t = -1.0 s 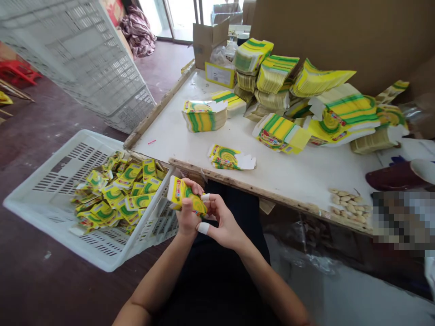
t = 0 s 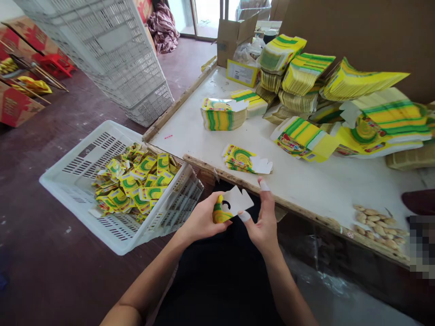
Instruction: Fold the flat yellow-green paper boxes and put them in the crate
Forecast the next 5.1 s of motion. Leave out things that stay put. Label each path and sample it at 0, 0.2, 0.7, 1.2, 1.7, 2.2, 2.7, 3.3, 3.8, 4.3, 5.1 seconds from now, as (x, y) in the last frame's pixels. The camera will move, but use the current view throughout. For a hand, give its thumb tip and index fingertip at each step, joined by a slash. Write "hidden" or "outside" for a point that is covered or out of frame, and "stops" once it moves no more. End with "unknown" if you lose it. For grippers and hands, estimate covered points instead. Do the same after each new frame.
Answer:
yellow-green paper box: (228, 206) (237, 218) (221, 214) (226, 209) (165, 175) hidden hidden hidden hidden hidden hidden
yellow-green paper box: (245, 160) (245, 160) (245, 160) (245, 160) (245, 161) (236, 162) (213, 192) (227, 205) (240, 219) (238, 209) (230, 204)
left hand: (230, 222)/(230, 196) (232, 228)/(240, 204) (229, 223)/(228, 201) (224, 220)/(227, 198) (181, 186)/(150, 168) (225, 207)/(211, 177) (208, 199)/(210, 176) (234, 227)/(229, 190) (234, 227)/(244, 202) (233, 223)/(230, 192) (226, 216)/(229, 196)
right hand: (239, 209)/(255, 182) (233, 207)/(224, 191) (226, 219)/(213, 205) (235, 214)/(226, 212) (240, 177)/(242, 162) (239, 180)/(248, 164) (213, 209)/(216, 196) (240, 210)/(228, 211) (244, 208)/(230, 190) (241, 211)/(237, 195) (235, 212)/(231, 202)

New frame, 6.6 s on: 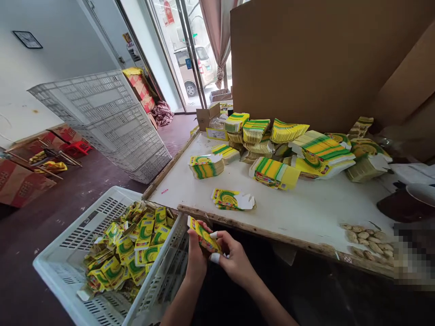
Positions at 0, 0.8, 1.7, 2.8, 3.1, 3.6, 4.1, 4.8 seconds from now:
yellow-green paper box: (205, 235) (226, 250) (224, 251) hidden hidden hidden hidden hidden
yellow-green paper box: (230, 199) (230, 199) (230, 199) (228, 198) (209, 218) (202, 243) (218, 247) (224, 256)
left hand: (189, 230)/(201, 224) (230, 268)/(221, 236) (222, 264)/(220, 242) (185, 243)/(178, 231) (217, 249)/(213, 225) (194, 244)/(203, 232) (221, 270)/(215, 240) (224, 274)/(220, 249)
right hand: (211, 256)/(209, 241) (237, 243)/(238, 219) (229, 254)/(217, 241) (238, 207)/(232, 198) (225, 230)/(225, 215) (210, 258)/(212, 246) (223, 259)/(214, 257) (213, 269)/(211, 237)

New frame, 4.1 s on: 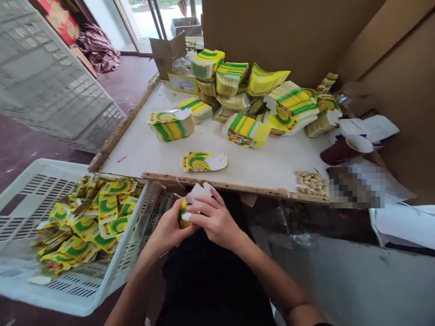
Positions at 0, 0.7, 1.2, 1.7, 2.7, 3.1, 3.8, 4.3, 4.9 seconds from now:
yellow-green paper box: (190, 208) (197, 214) (196, 216) (200, 211) hidden hidden hidden hidden hidden
yellow-green paper box: (202, 162) (202, 162) (202, 162) (202, 162) (191, 163) (161, 205) (194, 214) (199, 216) (191, 214)
left hand: (196, 225)/(188, 200) (199, 226)/(194, 208) (195, 223)/(192, 206) (202, 222)/(199, 203) (182, 212)/(175, 191) (130, 210)/(167, 190) (201, 226)/(194, 203) (203, 225)/(197, 205) (191, 224)/(189, 207)
right hand: (196, 216)/(187, 216) (187, 226)/(184, 199) (204, 219)/(192, 216) (201, 198)/(199, 195) (201, 178)/(201, 167) (172, 225)/(172, 207) (195, 217)/(190, 199) (194, 206)/(187, 195) (199, 219)/(189, 213)

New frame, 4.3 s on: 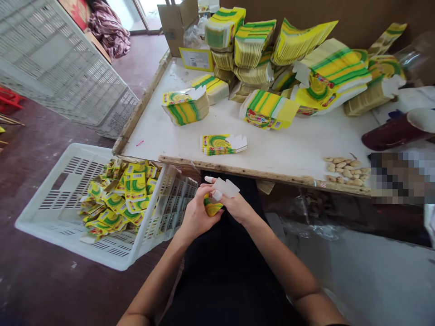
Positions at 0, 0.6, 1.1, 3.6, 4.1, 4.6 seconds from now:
yellow-green paper box: (215, 200) (206, 198) (206, 198) hidden hidden hidden
left hand: (219, 209)/(212, 189) (207, 207)/(204, 191) (203, 206)/(199, 189) (144, 209)/(132, 212) (140, 208)/(127, 217) (141, 184)/(138, 182)
right hand: (211, 190)/(203, 179) (214, 203)/(205, 197) (211, 203)/(206, 184) (278, 166)/(273, 161) (281, 172)/(269, 158) (246, 146)/(237, 141)

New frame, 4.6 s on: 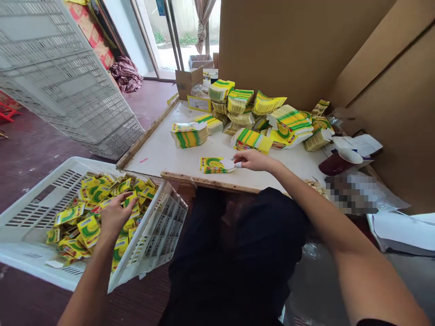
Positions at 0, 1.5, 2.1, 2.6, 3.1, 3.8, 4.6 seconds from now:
yellow-green paper box: (216, 165) (198, 175) (182, 197) (198, 199) (205, 208) (206, 218) (201, 212)
left hand: (141, 196)/(137, 195) (195, 187)/(196, 180) (173, 184)/(189, 189) (197, 189)/(194, 191) (211, 216)/(207, 199) (212, 220)/(208, 202) (201, 217)/(202, 199)
right hand: (236, 166)/(229, 162) (209, 186)/(212, 167) (190, 218)/(192, 201) (212, 203)/(211, 203) (210, 207)/(206, 198) (207, 217)/(201, 199) (204, 214)/(195, 206)

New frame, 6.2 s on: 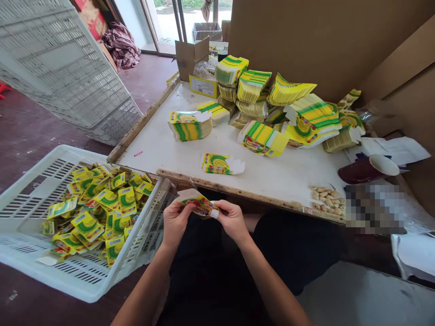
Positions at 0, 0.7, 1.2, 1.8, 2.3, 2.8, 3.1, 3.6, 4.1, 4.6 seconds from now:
yellow-green paper box: (197, 203) (213, 218) (206, 216) (201, 215) hidden hidden hidden hidden hidden hidden
yellow-green paper box: (220, 164) (220, 164) (220, 164) (220, 164) (217, 163) (179, 205) (179, 206) (204, 207) (212, 223) (199, 220)
left hand: (190, 202)/(190, 193) (216, 232)/(210, 202) (206, 225)/(200, 204) (202, 224)/(202, 205) (144, 202)/(119, 189) (181, 219)/(189, 191) (164, 211)/(185, 195) (178, 219)/(187, 187) (209, 234)/(210, 206) (204, 228)/(201, 209)
right hand: (208, 210)/(205, 208) (212, 211)/(203, 200) (209, 221)/(197, 215) (207, 222)/(198, 219) (224, 170)/(221, 159) (197, 209)/(201, 193) (184, 229)/(189, 211) (214, 208)/(206, 213) (206, 215)/(199, 199) (201, 226)/(190, 211)

